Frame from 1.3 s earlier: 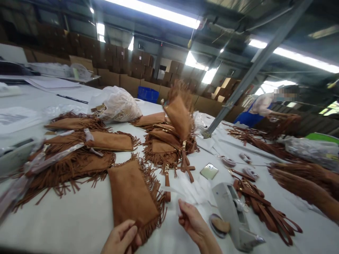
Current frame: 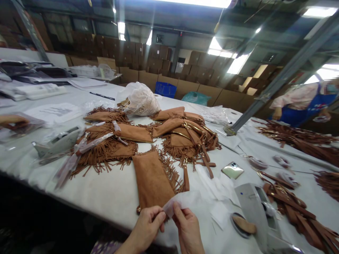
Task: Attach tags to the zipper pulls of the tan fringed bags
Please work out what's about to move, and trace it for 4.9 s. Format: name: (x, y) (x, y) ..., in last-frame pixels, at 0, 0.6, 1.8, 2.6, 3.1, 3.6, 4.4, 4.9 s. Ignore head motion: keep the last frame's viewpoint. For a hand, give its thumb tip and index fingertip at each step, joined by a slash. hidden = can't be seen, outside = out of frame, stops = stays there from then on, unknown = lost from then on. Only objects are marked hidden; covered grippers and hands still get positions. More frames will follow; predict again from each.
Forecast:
tan fringed suede bag: (154, 181) (154, 180) (155, 183) (153, 189) (156, 189) (156, 189) (155, 189) (154, 190)
translucent white wrapping strip: (173, 207) (191, 206) hidden outside outside outside (127, 253) (127, 253)
left hand: (165, 211)/(165, 224) (168, 212)/(166, 186) (147, 207)/(149, 214) outside (141, 236)/(142, 248) (142, 228)/(141, 236) (137, 238)/(139, 245) (135, 237)/(136, 249)
right hand: (174, 202)/(171, 205) (167, 211)/(166, 209) unknown

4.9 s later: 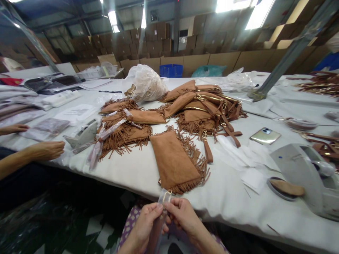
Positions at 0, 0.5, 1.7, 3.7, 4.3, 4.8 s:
translucent white wrapping strip: (159, 215) (161, 208) (165, 211) (164, 205) stops
left hand: (165, 202)/(168, 213) (162, 202)/(162, 202) (171, 209)/(169, 219) (165, 206)/(166, 212) (165, 210)/(168, 214) (161, 199)/(163, 209)
right hand: (163, 198)/(168, 209) (164, 193)/(165, 204) (167, 190)/(168, 212) (188, 215)/(188, 221) (164, 204)/(170, 211) (162, 201)/(168, 213)

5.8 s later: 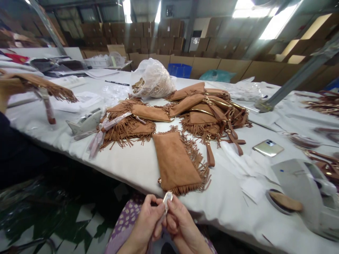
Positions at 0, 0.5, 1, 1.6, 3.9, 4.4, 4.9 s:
tan fringed suede bag: (177, 162) (182, 164) (183, 163) (185, 163) hidden hidden (184, 166)
translucent white wrapping strip: (165, 205) (177, 224) (184, 223) (181, 223) hidden hidden hidden
translucent white wrapping strip: hidden hidden hidden hidden (267, 170) (246, 164) (230, 168)
left hand: (164, 200)/(160, 202) (163, 197)/(162, 195) (172, 196)/(171, 202) (185, 197)/(183, 184) unknown
right hand: (168, 197)/(165, 198) (179, 191)/(175, 213) (185, 193)/(180, 215) (181, 189)/(178, 189) (285, 170)/(282, 174) (253, 164)/(253, 166) (233, 169)/(233, 175)

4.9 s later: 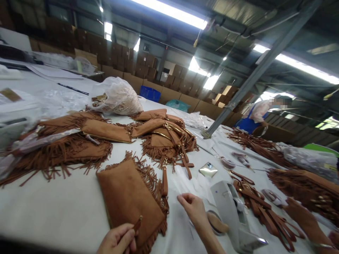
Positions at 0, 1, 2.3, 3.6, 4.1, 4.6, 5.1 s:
translucent white wrapping strip: (176, 193) (136, 235) (149, 220) (129, 244) outside outside outside
left hand: (136, 228)/(136, 242) (129, 236)/(131, 244) (131, 235)/(134, 242) (100, 241)/outside outside outside outside
right hand: (179, 194)/(179, 200) outside (148, 214)/(149, 215) (120, 253)/(120, 250) outside/(113, 245) outside/(113, 245) outside/(113, 245)

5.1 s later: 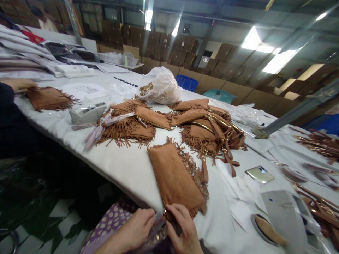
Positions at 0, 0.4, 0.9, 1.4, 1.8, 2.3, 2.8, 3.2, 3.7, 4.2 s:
translucent white wrapping strip: (158, 222) (157, 218) (157, 216) (150, 221) (152, 219) (156, 210) (154, 209) (151, 214) (155, 212) (147, 231)
left hand: (156, 213)/(153, 227) (157, 210)/(155, 221) (165, 208)/(160, 218) (161, 202)/(161, 214) (161, 204)/(156, 215) (158, 212)/(159, 215) (156, 209)/(157, 214) (156, 216)/(156, 211) (158, 209)/(151, 209) (158, 214)/(159, 215)
right hand: (171, 220)/(167, 205) (166, 212)/(164, 214) (166, 207)/(166, 213) (166, 206)/(166, 212) (168, 205)/(164, 195) (160, 208)/(158, 212) (160, 212)/(157, 212) (158, 210)/(157, 215) (164, 217)/(156, 209) (161, 223)/(156, 213)

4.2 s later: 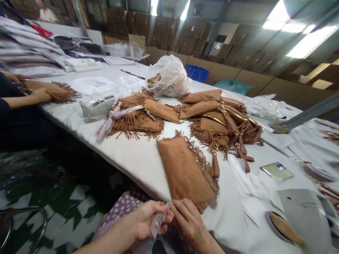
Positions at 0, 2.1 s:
right hand: (173, 215)/(167, 205) outside

